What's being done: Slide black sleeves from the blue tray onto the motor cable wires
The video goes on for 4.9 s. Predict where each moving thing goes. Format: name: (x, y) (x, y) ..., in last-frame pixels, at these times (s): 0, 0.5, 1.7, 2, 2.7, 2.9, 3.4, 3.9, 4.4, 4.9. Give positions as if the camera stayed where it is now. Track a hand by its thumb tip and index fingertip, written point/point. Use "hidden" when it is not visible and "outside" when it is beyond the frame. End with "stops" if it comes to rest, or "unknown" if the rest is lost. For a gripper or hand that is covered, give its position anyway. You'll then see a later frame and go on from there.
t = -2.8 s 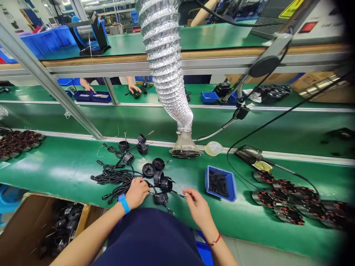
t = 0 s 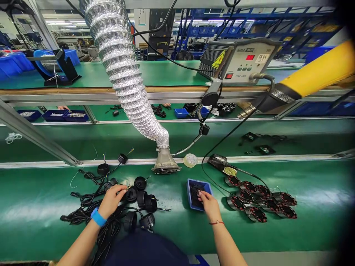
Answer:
black motor cap with cable: (120, 199) (121, 210) (120, 225) (121, 226) stops
small black sleeve: (199, 193) (193, 192) (127, 198) (127, 199) (130, 204) stops
left hand: (125, 190)/(127, 189) (126, 202)/(129, 203) (121, 207)/(125, 210) (122, 208)/(125, 210) (125, 207)/(126, 207) (125, 206)/(127, 206) (124, 211)/(126, 213) stops
right hand: (198, 191)/(198, 192) (192, 192)/(192, 191) (130, 198)/(128, 199) (131, 199)/(129, 200) (132, 204)/(132, 207) (131, 203)/(130, 203) (135, 202)/(131, 202) (135, 202)/(131, 203) (136, 201)/(133, 201) (135, 202)/(133, 204)

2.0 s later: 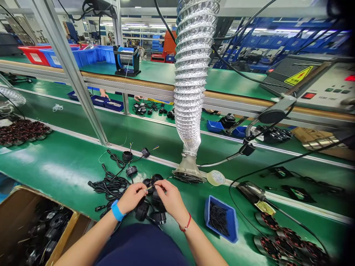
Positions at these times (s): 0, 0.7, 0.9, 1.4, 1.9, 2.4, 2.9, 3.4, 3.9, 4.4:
small black sleeve: (153, 185) (154, 191) (151, 189) (151, 190) (151, 190) stops
left hand: (145, 191)/(146, 194) (149, 192)/(148, 192) (149, 190)/(149, 192) (146, 194)/(146, 197) (146, 194)/(146, 196) (146, 194)/(146, 197) (147, 194)/(146, 197) (150, 194)/(148, 198) stops
right hand: (157, 186)/(154, 187) (157, 191)/(154, 194) (156, 190)/(152, 190) (158, 190)/(153, 190) (158, 191)/(153, 190) (159, 190)/(154, 190) (159, 191)/(155, 192) (161, 194)/(157, 195) (162, 196)/(157, 198) (160, 196)/(155, 193)

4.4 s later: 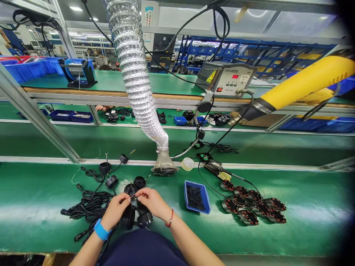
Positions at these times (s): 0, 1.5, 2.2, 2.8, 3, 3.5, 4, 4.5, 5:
black motor cap with cable: (129, 212) (130, 212) (129, 212) (124, 200) (119, 178) (130, 182) (128, 180) stops
black motor cap with cable: (124, 159) (124, 159) (124, 159) (124, 159) (124, 159) (124, 159) (128, 159) (128, 165) (129, 190)
small black sleeve: (133, 197) (134, 199) (134, 200) (127, 189) hidden hidden hidden hidden hidden
left hand: (130, 199)/(129, 204) (133, 199)/(133, 202) (131, 202)/(132, 200) (126, 192)/(126, 190) (119, 172)/(119, 170) (136, 173)/(137, 172) (133, 155)/(134, 154) (130, 163)/(131, 165) (127, 183)/(127, 185)
right hand: (140, 198)/(135, 197) (138, 200)/(135, 200) (140, 198)/(137, 200) (146, 190)/(145, 185) (175, 182)/(174, 181) (189, 188)/(189, 186) (190, 190)/(190, 191) (191, 190)/(190, 190) (193, 193)/(194, 193)

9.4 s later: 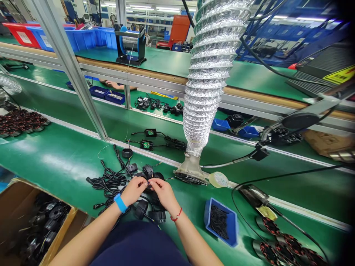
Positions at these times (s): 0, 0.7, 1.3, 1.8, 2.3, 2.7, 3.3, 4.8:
black motor cap with cable: (148, 189) (145, 191) (145, 191) (145, 188) (112, 158) (109, 158) (155, 203) (155, 203)
black motor cap with cable: (132, 168) (132, 168) (132, 168) (132, 168) (132, 168) (132, 168) (132, 168) (141, 174)
small black sleeve: (149, 182) (148, 187) (147, 184) (149, 182) (107, 153) hidden hidden hidden
left hand: (147, 184)/(145, 188) (143, 186)/(145, 186) (146, 185)/(147, 186) (145, 183)/(147, 184) (108, 158)/(108, 155) (110, 165)/(111, 160) (150, 170)/(152, 169) (142, 177)/(143, 176)
right hand: (151, 182)/(148, 182) (153, 187)/(151, 187) (150, 186)/(148, 185) (152, 182)/(151, 184) (176, 198)/(175, 197) (202, 212)/(199, 209) (220, 219)/(220, 216) (219, 212)/(216, 209)

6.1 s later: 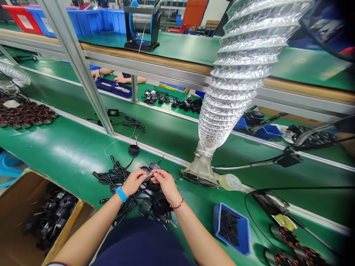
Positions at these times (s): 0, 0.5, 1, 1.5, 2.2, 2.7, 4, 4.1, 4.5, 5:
right hand: (154, 173)/(151, 171) (153, 174)/(151, 172) (154, 173)/(151, 172) (154, 173)/(151, 172) (155, 176)/(150, 172) (153, 177)/(148, 175) (152, 178)/(152, 178) (153, 178)/(152, 178) (157, 177)/(156, 178) (152, 179)/(152, 181)

